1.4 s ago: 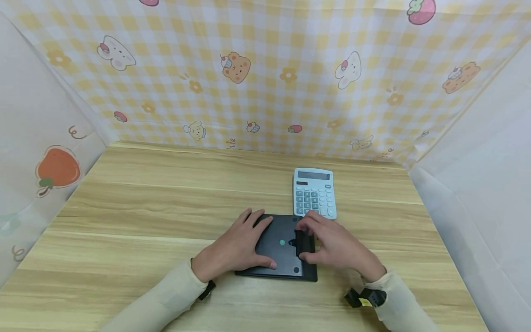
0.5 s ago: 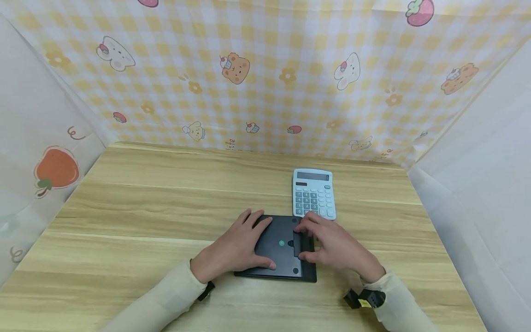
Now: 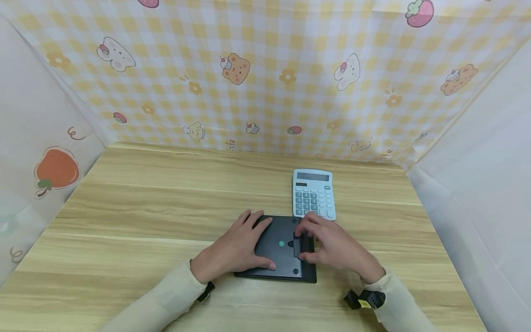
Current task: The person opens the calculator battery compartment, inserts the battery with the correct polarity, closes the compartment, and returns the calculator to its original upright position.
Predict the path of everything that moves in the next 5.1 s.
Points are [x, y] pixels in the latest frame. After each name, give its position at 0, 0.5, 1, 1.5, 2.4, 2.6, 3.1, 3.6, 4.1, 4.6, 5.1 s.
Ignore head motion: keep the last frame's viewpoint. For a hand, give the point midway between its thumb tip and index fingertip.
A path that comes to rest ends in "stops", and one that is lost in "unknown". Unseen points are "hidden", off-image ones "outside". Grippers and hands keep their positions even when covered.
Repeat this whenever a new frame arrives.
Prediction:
right hand: [295, 248] [295, 250] [295, 251] [296, 251] [296, 251] [296, 252] [296, 252] [302, 245] [310, 234] stops

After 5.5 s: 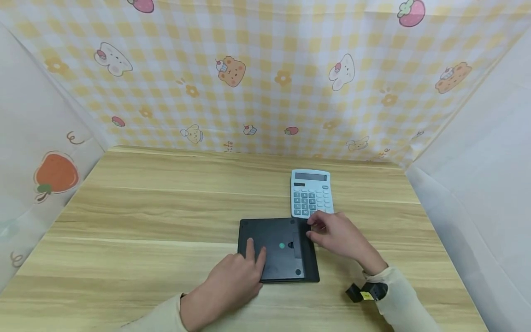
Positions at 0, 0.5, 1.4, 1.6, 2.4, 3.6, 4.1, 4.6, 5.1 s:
black desktop calculator: [277, 249] [280, 248] [282, 242] [282, 232] [260, 203] [251, 187] [251, 186] [248, 187] [247, 187]
black battery cover: [297, 245] [300, 242] [299, 231] [297, 221] hidden hidden hidden hidden hidden
left hand: [259, 267] [262, 268] [266, 268] [264, 255] [227, 213] [218, 191] [217, 191] [216, 194] [216, 195]
right hand: [305, 231] [305, 229] [311, 212] [313, 205] [295, 195] [266, 207] [265, 201] [263, 199] [261, 198]

